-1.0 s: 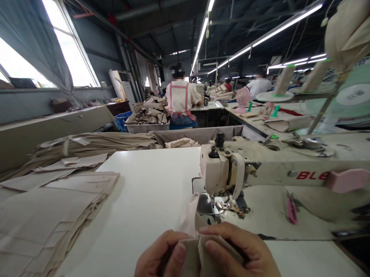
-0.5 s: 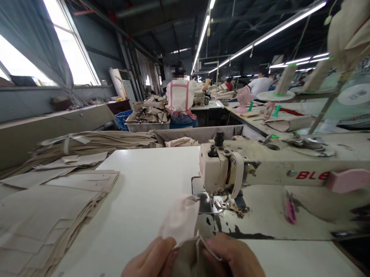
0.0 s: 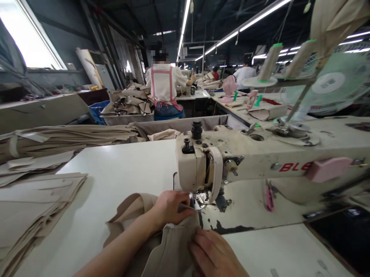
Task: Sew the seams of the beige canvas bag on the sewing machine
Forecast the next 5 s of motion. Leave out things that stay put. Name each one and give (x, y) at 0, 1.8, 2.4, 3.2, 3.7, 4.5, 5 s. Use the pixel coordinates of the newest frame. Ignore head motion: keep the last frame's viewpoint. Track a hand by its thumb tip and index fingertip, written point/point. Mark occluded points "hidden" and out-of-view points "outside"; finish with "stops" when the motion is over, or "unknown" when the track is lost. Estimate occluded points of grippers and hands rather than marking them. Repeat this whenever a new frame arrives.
beige canvas bag: (159, 239) (161, 194) (139, 229) (167, 243) (171, 241) (148, 259) (146, 262)
left hand: (191, 212)/(187, 211) (174, 165)/(172, 165) (112, 212)/(122, 200) (141, 238)/(143, 210) (162, 260)/(175, 252) (142, 247)/(147, 249) (135, 258)/(143, 276)
right hand: (196, 264)/(192, 248) (211, 237)/(190, 216) (178, 260)/(180, 213) (197, 238)/(176, 253) (176, 268)/outside (186, 249)/(186, 235) (181, 247)/(177, 231)

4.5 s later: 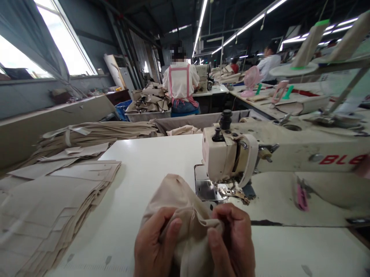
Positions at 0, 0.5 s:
left hand: (176, 217)/(179, 221) (173, 223)/(179, 239)
right hand: (215, 224)/(214, 213) (211, 222)/(206, 209)

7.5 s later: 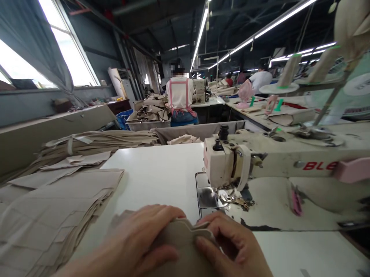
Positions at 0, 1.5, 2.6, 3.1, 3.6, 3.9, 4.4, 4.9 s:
beige canvas bag: (165, 246) (175, 246) (185, 231) (187, 216) (187, 216) (181, 218) (179, 221) (184, 219)
left hand: (175, 245)/(173, 239) (207, 233)/(202, 246) (214, 209)/(213, 211) unknown

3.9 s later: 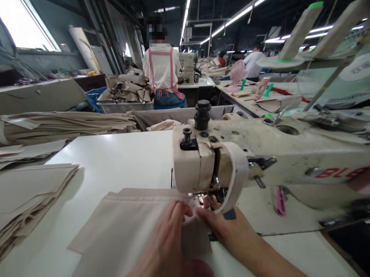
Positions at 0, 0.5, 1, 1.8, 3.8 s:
beige canvas bag: (142, 235) (137, 241) (141, 241) (142, 241) (162, 257)
left hand: (197, 243)/(190, 213) (201, 255)/(193, 242) (201, 259)/(210, 257) (204, 264)/(209, 255) (184, 230)/(190, 212)
right hand: (204, 212)/(197, 219) (201, 242)/(198, 222) (197, 255)/(192, 252) (203, 257)/(201, 269) outside/(191, 248)

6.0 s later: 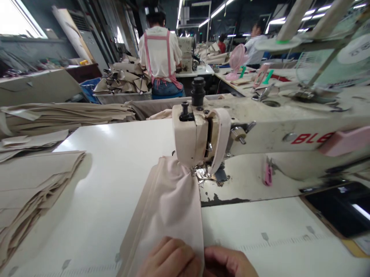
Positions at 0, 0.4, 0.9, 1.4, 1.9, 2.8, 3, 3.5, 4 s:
beige canvas bag: hidden hidden hidden (166, 202) (166, 180) (158, 184) (156, 205) (155, 199) (150, 199)

